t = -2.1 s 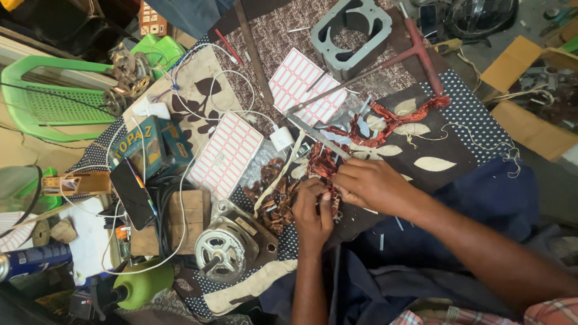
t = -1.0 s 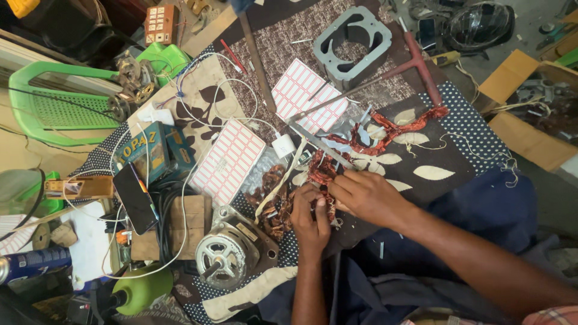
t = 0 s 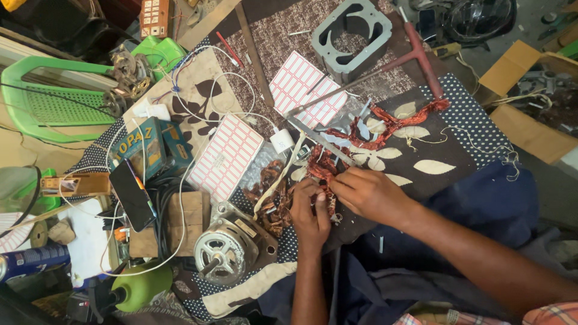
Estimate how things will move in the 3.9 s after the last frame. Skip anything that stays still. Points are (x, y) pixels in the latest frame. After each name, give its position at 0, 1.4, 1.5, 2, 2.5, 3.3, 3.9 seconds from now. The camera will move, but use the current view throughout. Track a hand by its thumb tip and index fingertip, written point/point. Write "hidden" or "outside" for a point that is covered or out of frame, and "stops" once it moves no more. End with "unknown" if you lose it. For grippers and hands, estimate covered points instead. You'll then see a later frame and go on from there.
reddish copper wire bundle tied with string: (324, 181) (323, 182) (324, 182) (326, 185) (333, 181) (339, 193) (345, 194)
left hand: (321, 192)/(319, 189) (314, 195)/(314, 192) (315, 195)/(315, 192) (318, 202)/(319, 199) (333, 209)/(333, 200) (337, 215)/(337, 209) (359, 208)/(338, 193)
right hand: (339, 196)/(333, 185) (338, 194)/(332, 185) (338, 192)/(335, 185) (335, 183)/(326, 179) (349, 179)/(342, 169) (355, 196)/(342, 191) (356, 189)/(349, 185)

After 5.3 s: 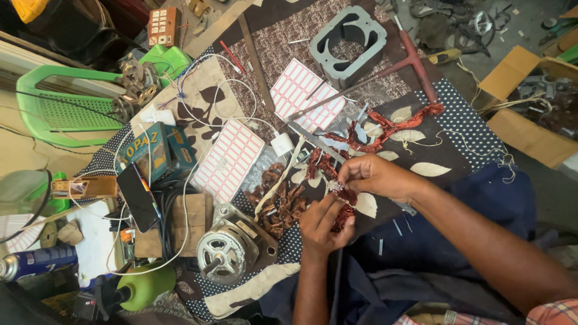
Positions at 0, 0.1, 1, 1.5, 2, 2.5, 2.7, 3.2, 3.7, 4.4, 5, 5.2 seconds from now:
left hand: (351, 213)/(341, 199) (352, 213)/(341, 200) (351, 212)/(339, 200) (349, 209)/(333, 196) (345, 209)/(333, 198) (343, 208)/(331, 199) (345, 207)/(327, 202) (346, 208)/(325, 202) (346, 208)/(328, 202) (346, 206)/(335, 195) (344, 205)/(334, 194) (344, 204)/(327, 200)
right hand: (345, 190)/(341, 186) (346, 191)/(341, 187) (347, 202)/(335, 188) (348, 200)/(331, 180) (342, 197)/(333, 178) (347, 195)/(339, 174) (346, 204)/(338, 195) (347, 202)/(336, 195) (346, 200)/(338, 184) (345, 200)/(337, 179) (346, 196)/(341, 186) (345, 199)/(340, 190)

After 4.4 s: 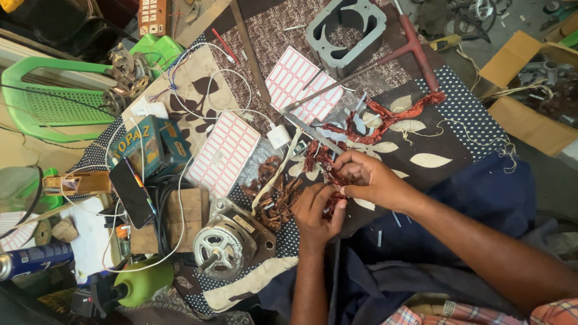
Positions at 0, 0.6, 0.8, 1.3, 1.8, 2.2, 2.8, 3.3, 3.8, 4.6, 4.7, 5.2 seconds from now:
reddish copper wire bundle tied with string: (335, 186) (333, 187) (331, 188) (331, 186) (330, 182) stops
left hand: (344, 198)/(333, 187) (342, 197)/(333, 186) (343, 196)/(326, 193) (341, 194)/(328, 186) (341, 192)/(331, 187) (335, 188)/(327, 183) (314, 192)/(314, 186) (316, 194)/(316, 189) (316, 192)/(316, 186) stops
right hand: (343, 192)/(336, 171) (344, 188)/(340, 178) (344, 191)/(338, 182) (348, 186)/(342, 180) (351, 189)/(342, 179) (348, 179)/(347, 174) (349, 174)/(348, 179) (347, 168)/(343, 172) (340, 192)/(339, 194) (342, 187)/(340, 182) stops

